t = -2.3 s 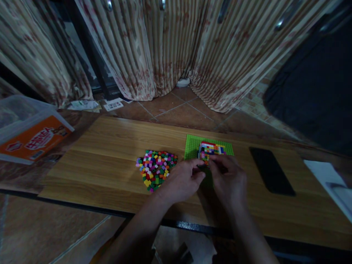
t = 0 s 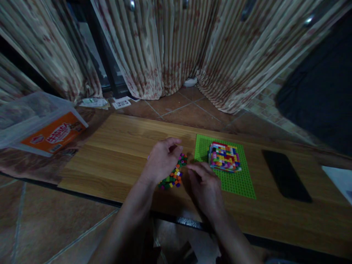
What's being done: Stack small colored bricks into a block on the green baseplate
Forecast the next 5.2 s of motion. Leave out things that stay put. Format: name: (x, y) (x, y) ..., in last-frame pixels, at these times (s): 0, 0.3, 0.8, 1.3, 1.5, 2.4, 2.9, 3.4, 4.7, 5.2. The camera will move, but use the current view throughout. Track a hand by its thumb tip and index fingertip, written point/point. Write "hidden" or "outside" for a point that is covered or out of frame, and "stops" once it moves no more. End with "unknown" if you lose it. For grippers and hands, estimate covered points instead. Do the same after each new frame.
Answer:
left hand: (182, 148)/(183, 144) (181, 149)/(183, 144) (180, 149)/(183, 144) (181, 149)/(183, 144) (181, 149)/(183, 144) (194, 158)/(198, 154) (209, 172)/(216, 167) (210, 174)/(215, 167) (209, 179)/(212, 163) (208, 173)/(211, 166)
right hand: (193, 170)/(185, 167) (187, 170)/(179, 164) (184, 168)/(179, 164) (190, 171)/(184, 167) (188, 172)/(182, 169) (207, 165)/(200, 163) (218, 164)/(215, 152) (218, 163)/(216, 152) (220, 160)/(219, 153) (220, 159)/(217, 153)

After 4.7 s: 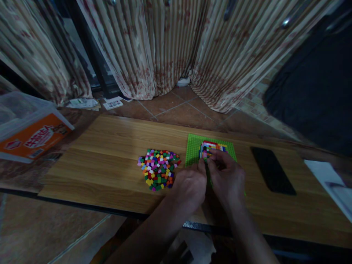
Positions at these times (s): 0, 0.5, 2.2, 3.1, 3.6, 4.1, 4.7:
green baseplate with multicolored brick block: (213, 157) (213, 157) (214, 171) (213, 171) stops
left hand: (200, 178)/(203, 162) (199, 172)/(202, 165) (209, 164)/(203, 152) (207, 151)/(205, 141) (204, 148)/(200, 138) (176, 159)/(177, 157) (182, 150)/(183, 153)
right hand: (210, 159)/(209, 152) (210, 158)/(207, 152) (231, 162)/(223, 161) (225, 156)/(221, 147) (225, 154)/(220, 148) (229, 151)/(224, 148) (223, 146)/(220, 145)

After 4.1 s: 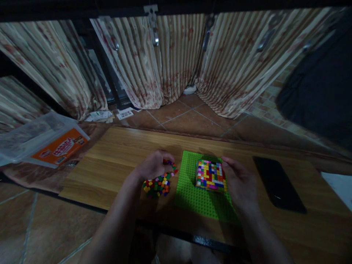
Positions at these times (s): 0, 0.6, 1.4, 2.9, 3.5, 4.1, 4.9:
left hand: (172, 169)/(174, 166) (177, 160)/(178, 162) (199, 158)/(204, 157) (198, 162)/(203, 153) (170, 162)/(175, 163) (174, 167)/(174, 169) (200, 157)/(199, 159)
right hand: (222, 162)/(220, 159) (217, 157)/(215, 155) (217, 156)/(213, 155) (216, 157)/(212, 156) (216, 159)/(212, 157) (215, 159)/(212, 157) (199, 166)/(198, 161)

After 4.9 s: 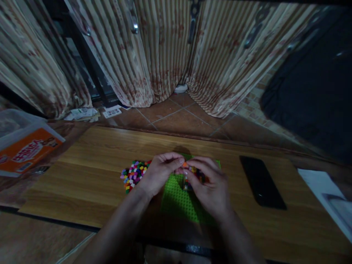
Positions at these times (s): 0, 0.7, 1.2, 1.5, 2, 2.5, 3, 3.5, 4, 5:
small orange brick: (185, 165) (199, 159) (190, 160) stops
small green brick: hidden hidden hidden hidden hidden hidden hidden hidden (187, 168) (198, 160)
left hand: (187, 160)/(186, 162) (184, 161)/(188, 158) (189, 162)/(193, 160) (188, 161)/(193, 161) (188, 162)/(193, 162) (177, 157)/(183, 156) (161, 172)/(164, 174) (169, 164)/(172, 166) (190, 170)/(187, 168) (185, 163)/(186, 161)
right hand: (186, 170)/(185, 165) (202, 160)/(198, 159) (194, 162)/(189, 162) (193, 162)/(188, 162) (193, 162)/(188, 163) (194, 163)/(191, 158) (206, 163)/(203, 161) (205, 162)/(201, 159) (190, 170)/(180, 163) (201, 162)/(196, 159)

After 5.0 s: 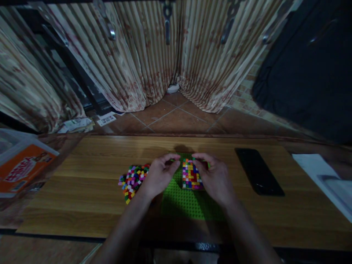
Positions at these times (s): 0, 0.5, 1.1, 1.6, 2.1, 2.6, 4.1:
small green brick: (193, 158) (186, 156) stops
small red brick: hidden hidden hidden hidden hidden (168, 166) (192, 160)
left hand: (180, 163)/(182, 160) (184, 165)/(187, 159) (183, 165)/(195, 161) (177, 162)/(187, 157) (160, 178)/(162, 177) (168, 168)/(170, 170) (180, 164)/(184, 156)
right hand: (196, 160)/(191, 157) (190, 161)/(186, 159) (188, 161)/(187, 159) (188, 162)/(187, 157) (196, 158)/(196, 155) (194, 160)/(191, 156) (194, 161)/(192, 160)

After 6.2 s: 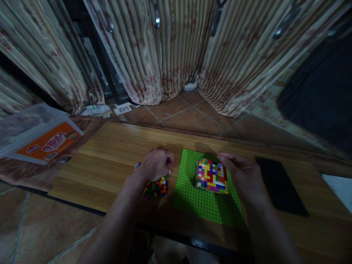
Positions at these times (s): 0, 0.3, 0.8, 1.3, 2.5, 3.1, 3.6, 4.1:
small pink brick: hidden hidden hidden (199, 164) (210, 160) (210, 160) (209, 160) hidden
left hand: (170, 166)/(173, 166) (172, 164)/(173, 166) (176, 162)/(178, 165) (201, 168)/(200, 166) (200, 164)/(202, 162) (200, 165)/(205, 161) (201, 166)/(207, 161) (170, 163)/(173, 163)
right hand: (219, 156)/(219, 155) (219, 157)/(217, 156) (218, 155)/(217, 155) (202, 167)/(195, 163) (215, 162)/(211, 159) (211, 162)/(209, 160) (210, 162)/(209, 160) (217, 159)/(216, 156)

